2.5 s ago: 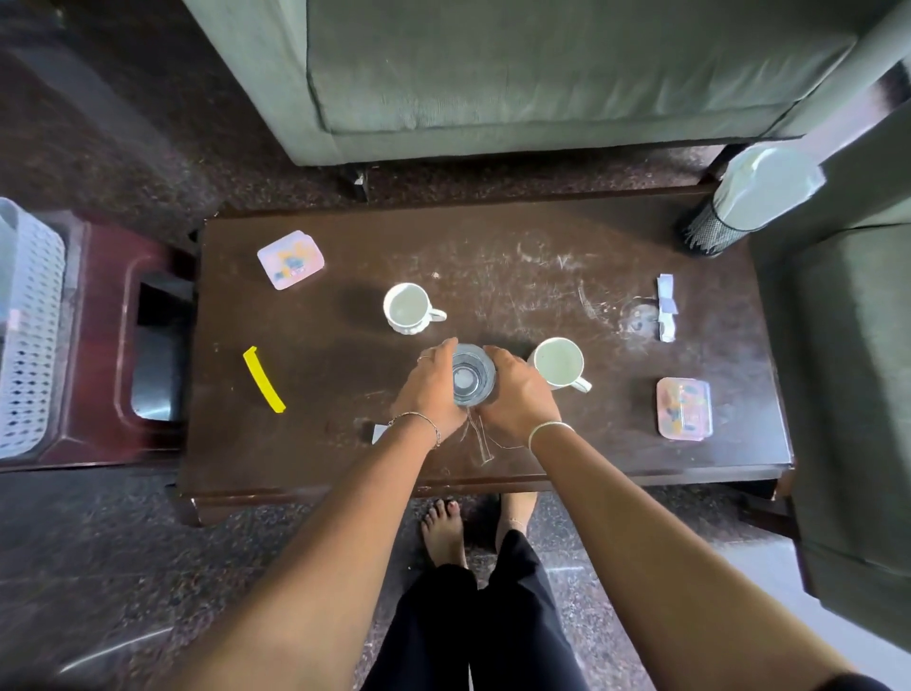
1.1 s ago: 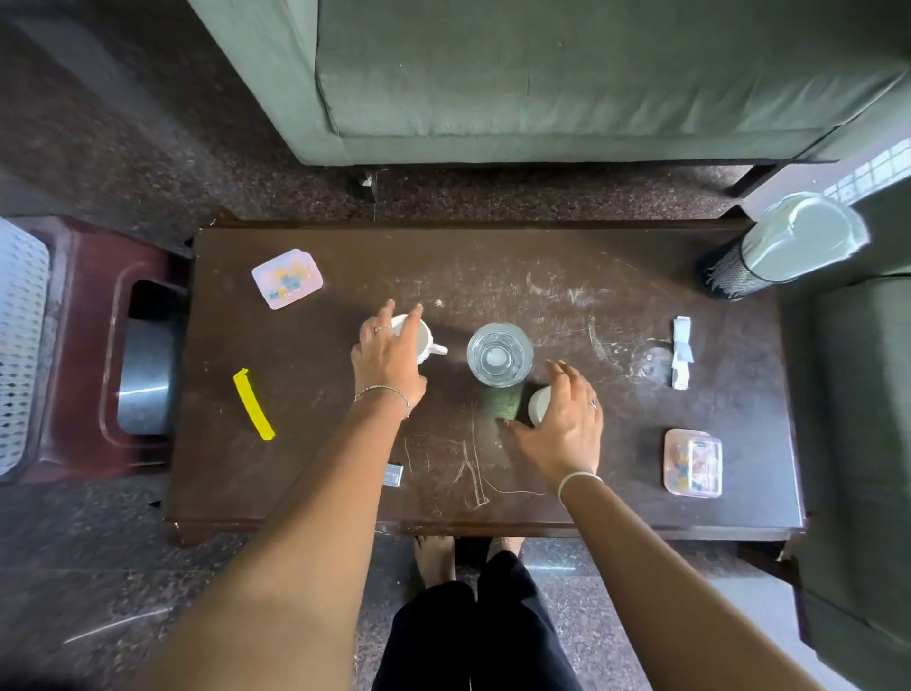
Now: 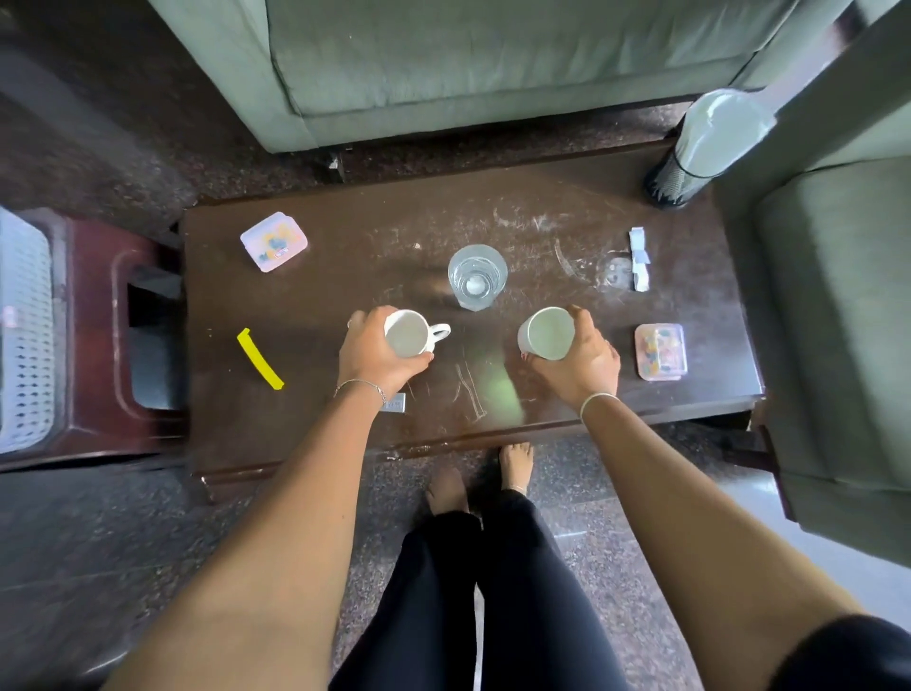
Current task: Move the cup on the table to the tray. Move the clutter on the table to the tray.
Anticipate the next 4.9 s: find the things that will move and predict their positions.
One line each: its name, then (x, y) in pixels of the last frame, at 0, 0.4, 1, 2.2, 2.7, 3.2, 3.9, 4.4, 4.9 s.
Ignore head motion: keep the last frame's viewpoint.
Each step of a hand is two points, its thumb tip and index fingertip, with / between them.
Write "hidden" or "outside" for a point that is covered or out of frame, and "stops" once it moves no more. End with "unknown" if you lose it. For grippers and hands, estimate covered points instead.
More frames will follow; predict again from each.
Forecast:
small white cup: (408, 335) (388, 376) outside outside outside outside outside outside outside
wider white cup: (548, 333) (541, 355) (112, 640) outside outside outside outside stops
left hand: (432, 357)/(402, 318) (429, 400)/(365, 358) outside outside outside outside outside outside (201, 275)/(205, 237)
right hand: (526, 352)/(568, 312) (510, 386)/(560, 313) outside/(101, 590) outside outside outside outside (58, 251)/(71, 220) (247, 255)/(286, 219)

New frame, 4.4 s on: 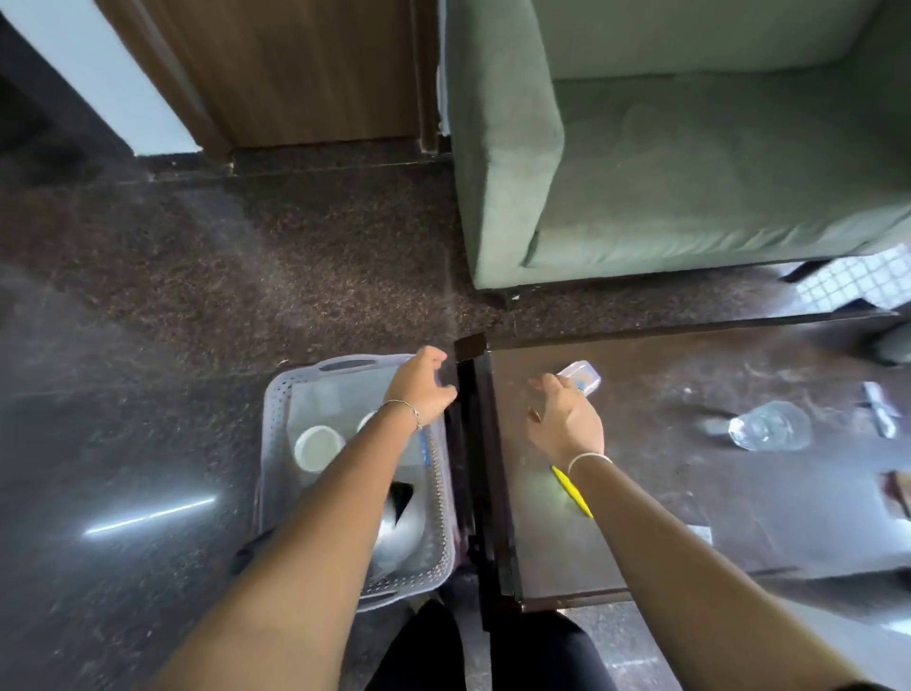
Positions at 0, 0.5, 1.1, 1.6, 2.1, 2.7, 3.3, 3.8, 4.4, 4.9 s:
small pink box: (579, 378) (579, 378) (577, 376) (581, 405) (526, 482) (533, 504) (434, 412) (286, 409) (308, 400) (320, 405)
yellow sachet: (571, 490) (571, 490) (571, 490) (571, 490) (567, 486) (581, 470) (526, 393) (409, 376) (381, 370) (406, 382)
left hand: (452, 389)/(444, 361) (555, 418)/(541, 384) (541, 402)/(530, 378) (590, 399)/(578, 395) (527, 476)/(521, 477) (533, 498)/(536, 497) (433, 407)/(440, 410) (282, 426)/(280, 408) (284, 402)/(290, 386) (287, 399)/(299, 383)
right hand: (534, 414)/(533, 388) (590, 403)/(609, 372) (577, 377)/(588, 362) (598, 374)/(570, 415) (573, 514)/(582, 497) (573, 501)/(582, 489) (512, 388)/(516, 403) (410, 371)/(397, 384) (384, 378)/(382, 375) (411, 391)/(407, 383)

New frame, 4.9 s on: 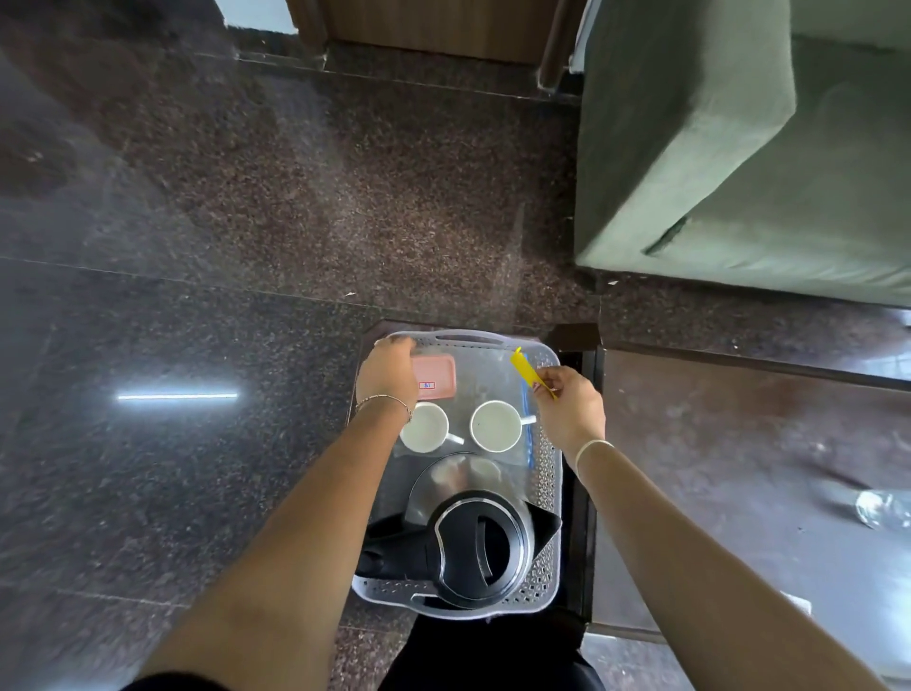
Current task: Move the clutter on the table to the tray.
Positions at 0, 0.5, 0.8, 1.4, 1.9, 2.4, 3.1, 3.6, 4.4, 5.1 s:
small pink box: (430, 376) (433, 371) (433, 373) (421, 365) (411, 371) stops
yellow sachet: (531, 373) (551, 402) (547, 424) (537, 438) stops
left hand: (401, 364)/(412, 346) (437, 387)/(436, 369) (439, 392)/(435, 378) (453, 392)/(451, 379) (606, 391)/(609, 382) outside outside outside outside outside
right hand: (541, 388)/(535, 377) (548, 400)/(560, 390) (547, 428)/(554, 425) (565, 437)/(559, 425) (701, 466)/(695, 455) outside outside outside outside outside

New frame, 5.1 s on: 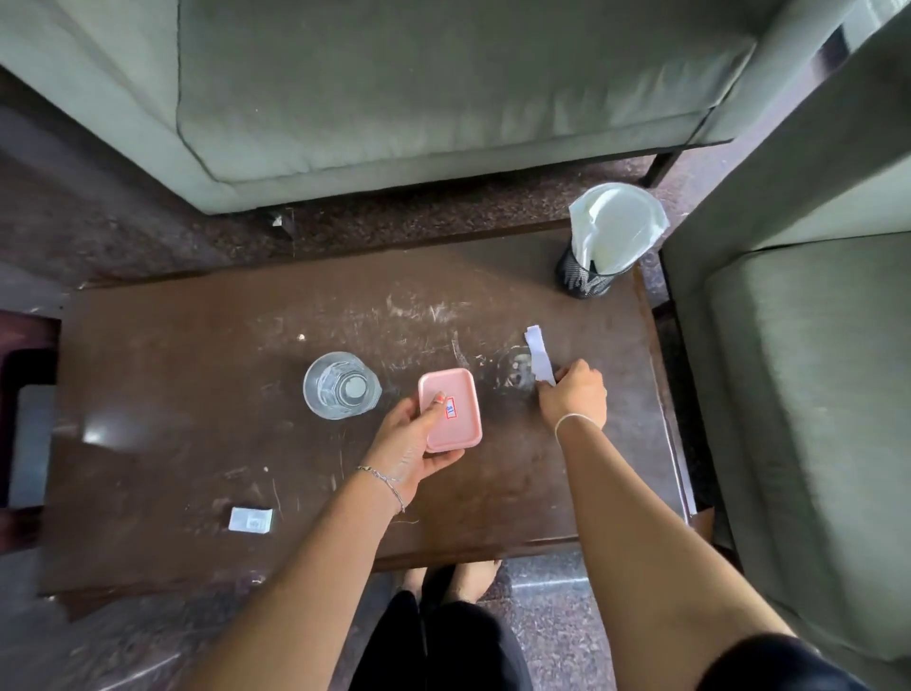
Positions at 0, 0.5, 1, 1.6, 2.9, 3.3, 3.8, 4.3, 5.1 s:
small pink box: (450, 409) (389, 417) outside outside outside outside outside outside outside
white paper sachets: (539, 355) (522, 352) (151, 451) outside outside outside outside outside outside
left hand: (445, 402)/(445, 401) (384, 406)/(385, 396) (5, 560)/(10, 529) outside outside outside outside outside outside
right hand: (546, 382)/(565, 379) (521, 371)/(538, 367) (212, 452)/(197, 441) outside outside outside outside outside outside

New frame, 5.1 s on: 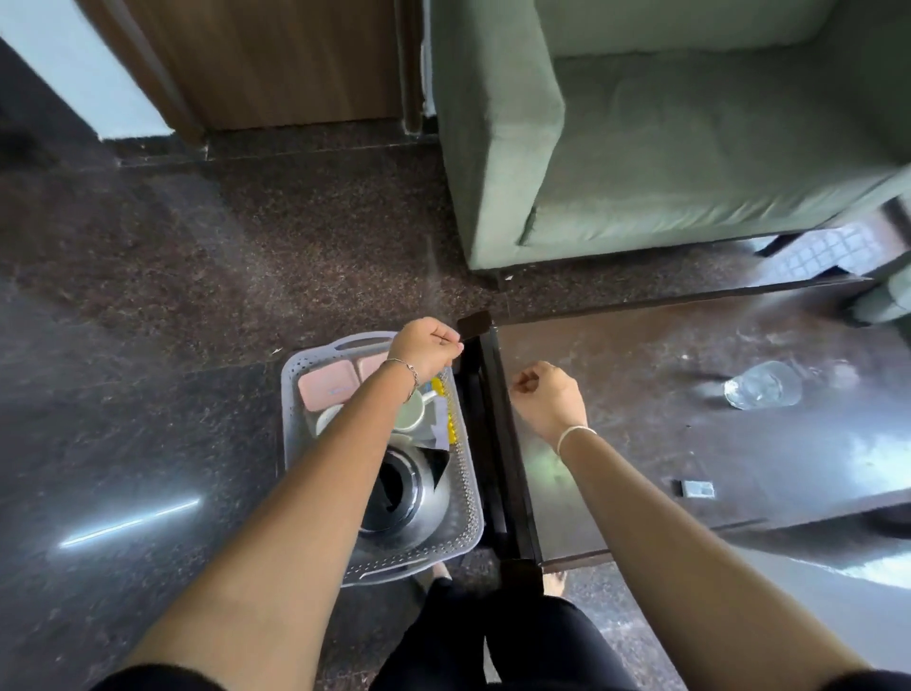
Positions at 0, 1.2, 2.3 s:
small white matchbox: (697, 489) (690, 489) (500, 354)
left hand: (460, 346)/(458, 343) (675, 476)/(676, 477) (463, 338)/(461, 332)
right hand: (517, 389)/(511, 384) (707, 497)/(685, 471) (503, 352)/(502, 341)

